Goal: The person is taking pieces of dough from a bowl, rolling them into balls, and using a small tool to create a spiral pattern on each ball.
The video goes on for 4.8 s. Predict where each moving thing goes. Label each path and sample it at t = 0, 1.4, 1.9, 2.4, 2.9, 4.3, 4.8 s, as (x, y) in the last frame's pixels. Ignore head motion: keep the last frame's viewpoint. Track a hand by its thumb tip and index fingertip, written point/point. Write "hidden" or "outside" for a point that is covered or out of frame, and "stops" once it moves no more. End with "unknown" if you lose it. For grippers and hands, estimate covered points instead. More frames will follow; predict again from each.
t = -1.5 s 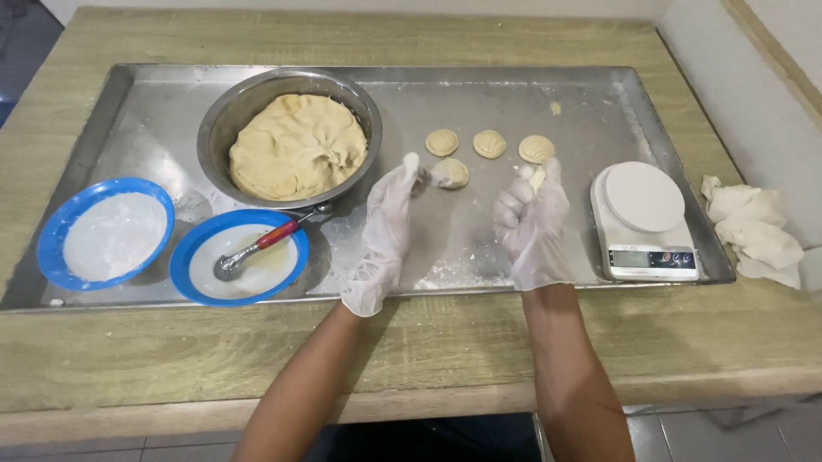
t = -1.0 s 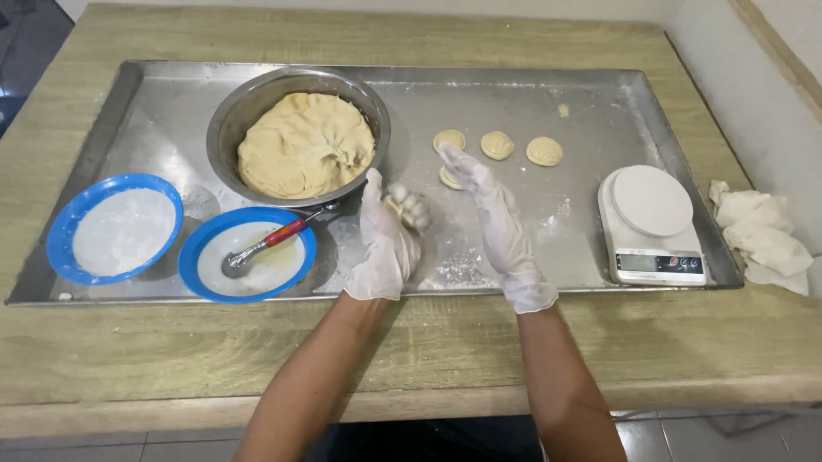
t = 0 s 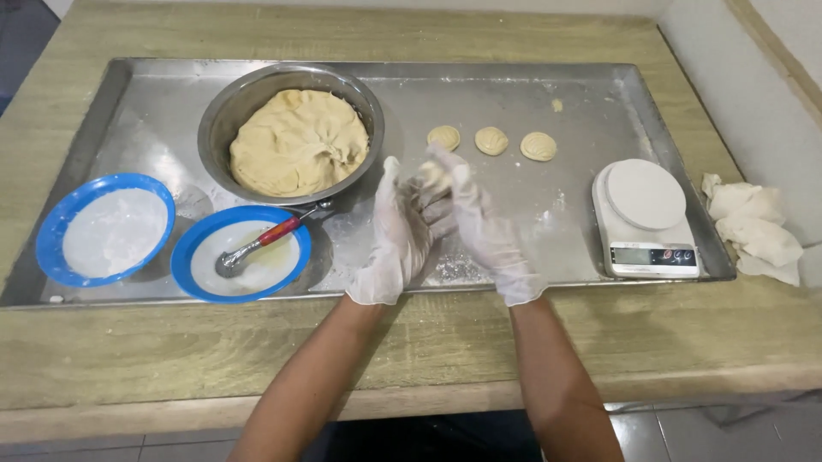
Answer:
small piece of pale dough: (432, 177) (412, 209) (475, 192) (537, 186) hidden (431, 204) (531, 184)
left hand: (388, 154)/(429, 181) (371, 168)/(401, 213) (450, 180)/(485, 180) (400, 160)/(444, 187) (357, 150)/(379, 209) (393, 147)/(415, 185) (427, 171)/(447, 173)
right hand: (469, 169)/(436, 167) (482, 168)/(437, 147) (520, 162)/(479, 161) (578, 157)/(526, 181) (512, 155)/(459, 145) (513, 164)/(478, 162) (543, 162)/(531, 181)

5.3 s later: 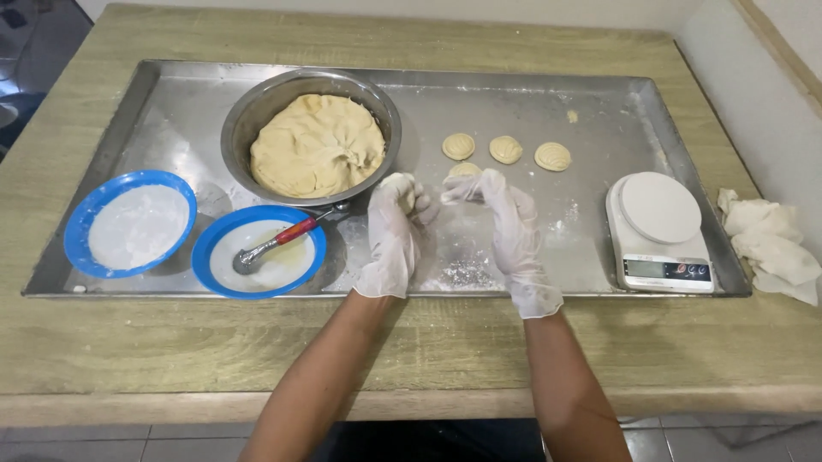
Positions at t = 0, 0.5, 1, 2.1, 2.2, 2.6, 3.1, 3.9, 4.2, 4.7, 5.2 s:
small piece of pale dough: (406, 200) (444, 186) (466, 198) (457, 192) (469, 187) (461, 207) (450, 194) (461, 205) (424, 184) (464, 203) (444, 209)
left hand: (414, 180)/(411, 185) (452, 181)/(465, 177) (464, 210)/(461, 167) (446, 197)/(447, 174) (456, 211)/(461, 182) (462, 209)/(462, 184) (446, 193)/(447, 179) (471, 220)/(467, 178) (445, 191)/(431, 169) (459, 191)/(455, 184) (452, 213)/(450, 188)
right hand: (487, 171)/(446, 189) (497, 168)/(481, 172) (472, 180)/(477, 172) (462, 190)/(467, 176) (469, 179)/(472, 173) (443, 208)/(449, 202) (459, 188)/(456, 178) (460, 190)/(466, 182) (460, 192)/(456, 180) (445, 212)/(450, 187) (444, 200)/(455, 175)

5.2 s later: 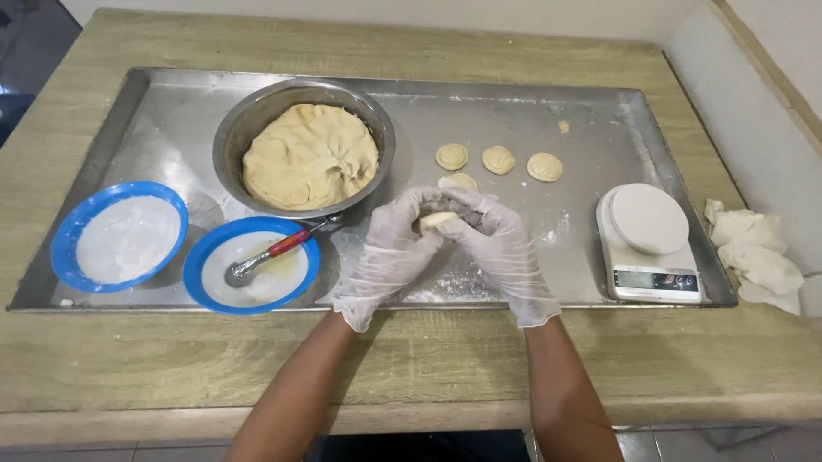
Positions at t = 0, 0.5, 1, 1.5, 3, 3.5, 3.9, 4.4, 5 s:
small piece of pale dough: (438, 222) (448, 218) (451, 223) (451, 227) (458, 240) (441, 248) (449, 245) (449, 236) (450, 236)
left hand: (446, 226)/(444, 200) (443, 219)/(437, 207) (447, 220)/(444, 216) (449, 229)/(443, 232) (448, 225)/(446, 228) (443, 224)/(443, 214) (443, 229)/(440, 212) (438, 223)/(435, 217) (441, 228)/(438, 224)
right hand: (438, 213)/(449, 188) (446, 209)/(447, 203) (462, 209)/(459, 214) (456, 211)/(455, 236) (456, 205)/(456, 248) (449, 220)/(439, 228) (452, 221)/(446, 218) (458, 218)/(452, 231) (454, 215)/(455, 210)

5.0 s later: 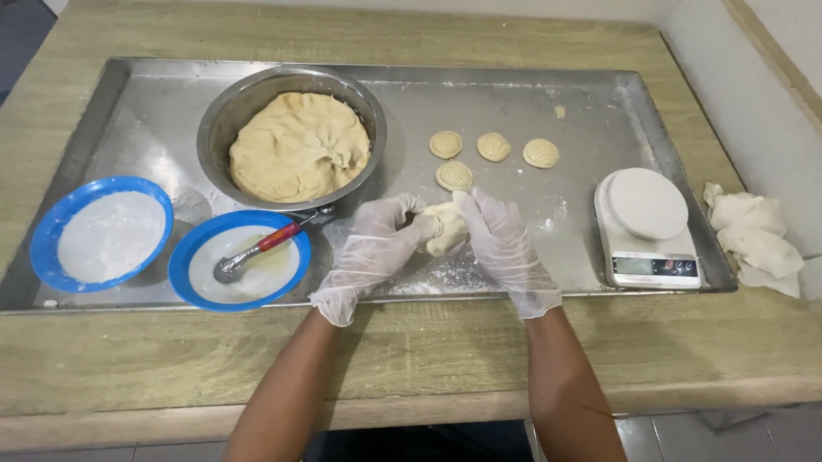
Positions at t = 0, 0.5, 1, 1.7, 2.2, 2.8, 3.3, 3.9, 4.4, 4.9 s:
small piece of pale dough: (444, 227) (443, 221) (440, 225) (422, 218) (433, 218) (423, 230) (428, 218) (435, 230) (436, 233) (436, 217)
left hand: (434, 219)/(432, 215) (439, 217)/(429, 206) (436, 217)/(426, 202) (433, 214)/(425, 203) (430, 218)/(420, 201) (432, 217)/(430, 208) (427, 210)/(421, 201) (430, 215)/(425, 211) (426, 219)/(423, 215) (426, 216)/(422, 199)
right hand: (448, 206)/(449, 200) (456, 205)/(452, 199) (460, 202)/(453, 202) (442, 204)/(438, 199) (451, 200)/(443, 194) (432, 210)/(433, 194) (431, 223)/(441, 188) (444, 202)/(441, 199) (441, 208)/(440, 200) (437, 217)/(452, 193)

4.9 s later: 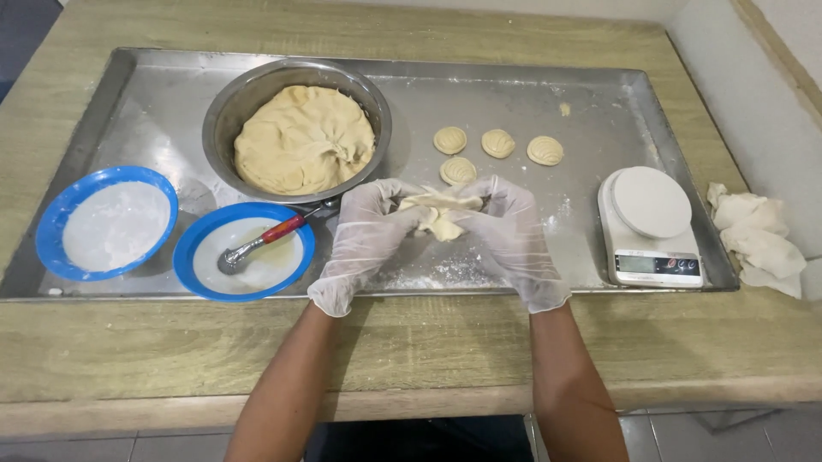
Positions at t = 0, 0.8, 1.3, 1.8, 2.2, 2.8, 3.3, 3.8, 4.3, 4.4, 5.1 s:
small piece of pale dough: (441, 212) (438, 195) (451, 195) (443, 207) (436, 189) (444, 201) (445, 199) (441, 209) stops
left hand: (431, 210)/(427, 194) (430, 195)/(413, 171) (444, 208)/(435, 158) (449, 210)/(441, 187) (429, 196)/(425, 166) (463, 215)/(441, 177) (455, 206)/(437, 172) (440, 208)/(442, 197) (451, 207)/(438, 182) (456, 211)/(437, 182) (447, 206)/(435, 190)
right hand: (442, 211)/(457, 188) (446, 198)/(459, 178) (453, 195)/(460, 176) (449, 210)/(454, 188) (446, 200)/(446, 171) (452, 194)/(452, 190) (444, 229)/(447, 174) (442, 212)/(448, 197) (434, 213)/(446, 188) (435, 212)/(445, 190) (441, 210)/(449, 190)

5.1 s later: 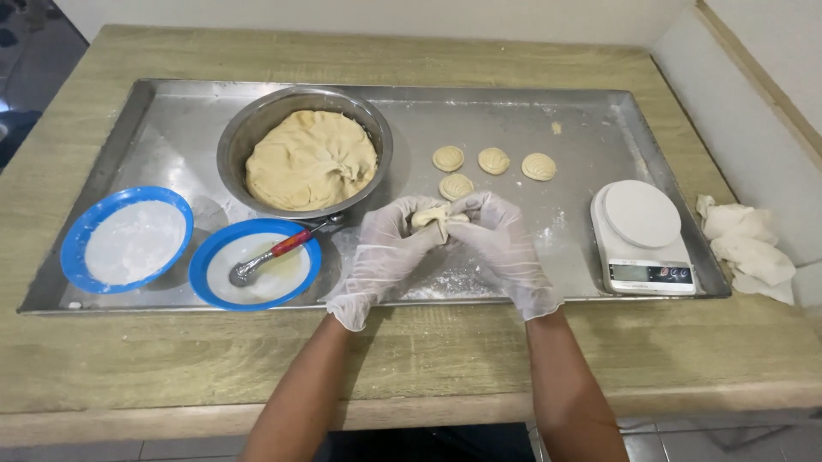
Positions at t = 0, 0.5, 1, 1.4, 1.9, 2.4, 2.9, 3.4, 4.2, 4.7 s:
left hand: (447, 217)/(436, 203) (432, 222)/(436, 217) (450, 224)/(432, 188) (461, 231)/(447, 196) (432, 218)/(440, 200) (449, 226)/(444, 208) (430, 215)/(434, 212) (442, 220)/(438, 218) (446, 213)/(448, 197) (459, 234)/(450, 198)
right hand: (441, 221)/(449, 203) (437, 229)/(437, 216) (451, 218)/(456, 187) (446, 211)/(456, 198) (447, 224)/(447, 207) (446, 228)/(442, 215) (427, 239)/(433, 206) (448, 215)/(453, 191) (449, 221)/(452, 197) (444, 221)/(439, 212)

